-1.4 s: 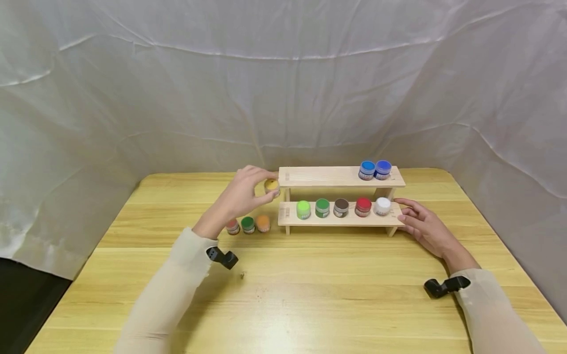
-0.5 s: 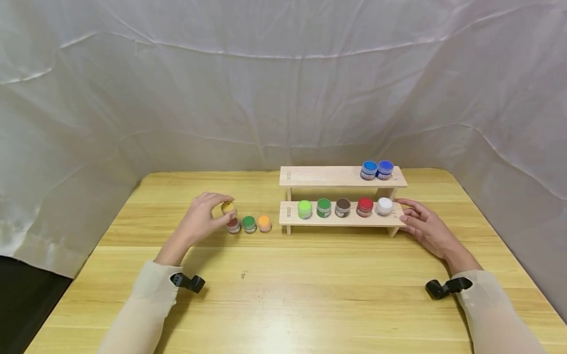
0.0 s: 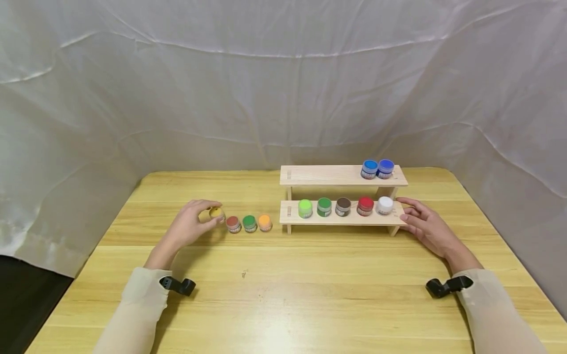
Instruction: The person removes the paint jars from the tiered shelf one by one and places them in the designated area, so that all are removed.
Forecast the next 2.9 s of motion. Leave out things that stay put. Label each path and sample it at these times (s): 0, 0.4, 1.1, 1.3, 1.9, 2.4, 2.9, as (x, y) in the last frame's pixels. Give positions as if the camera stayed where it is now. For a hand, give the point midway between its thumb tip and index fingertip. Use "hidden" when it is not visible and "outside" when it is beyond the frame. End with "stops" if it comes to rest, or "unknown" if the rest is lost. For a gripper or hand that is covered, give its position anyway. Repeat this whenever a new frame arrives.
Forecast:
yellow paint jar: (216, 213) (216, 222) stops
left hand: (224, 212) (222, 218) (222, 218) (223, 213) (254, 193) (295, 181) (326, 170)

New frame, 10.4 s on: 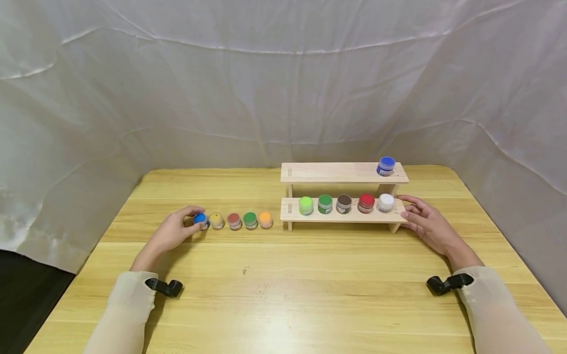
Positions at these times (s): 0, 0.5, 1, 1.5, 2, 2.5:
left hand: (207, 216) (209, 210) (229, 203) (259, 195) (292, 188) (324, 178)

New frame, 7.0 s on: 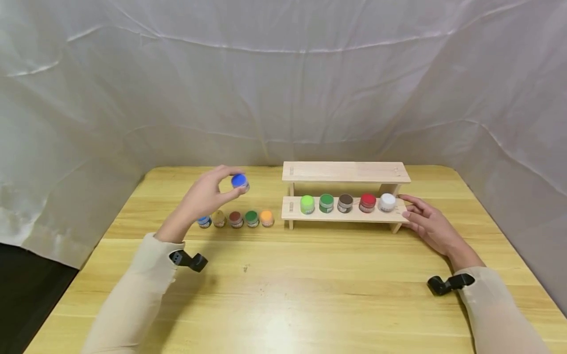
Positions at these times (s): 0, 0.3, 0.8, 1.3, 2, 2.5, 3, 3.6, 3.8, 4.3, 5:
dark blue paint jar: (240, 183) (219, 187) (198, 200) (187, 208) (186, 217) stops
left hand: (248, 181) (225, 185) (204, 197) (191, 204) (191, 214) (192, 210) (203, 204) (241, 205) (257, 205) (288, 202) (314, 202)

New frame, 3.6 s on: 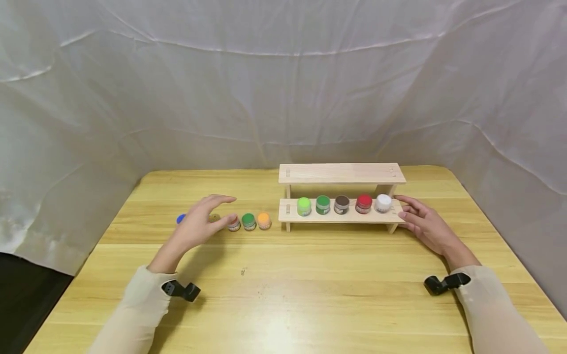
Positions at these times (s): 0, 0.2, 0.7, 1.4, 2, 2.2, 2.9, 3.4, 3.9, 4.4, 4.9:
lime green paint jar: (304, 206) (304, 206) (304, 206) (305, 205) (304, 205) (304, 205) (285, 213) (271, 225) (265, 239) (264, 247) (262, 251)
left hand: (238, 208) (254, 208) (284, 204) (311, 204) (312, 204) (312, 205) (293, 213) (278, 224) (271, 238) (269, 248) (268, 251)

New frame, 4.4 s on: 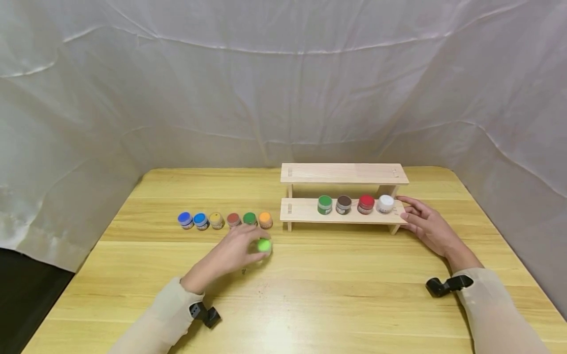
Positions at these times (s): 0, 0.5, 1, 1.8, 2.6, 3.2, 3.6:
left hand: (271, 248) (269, 250) (270, 250) (273, 237) (309, 213) (328, 203) (332, 202)

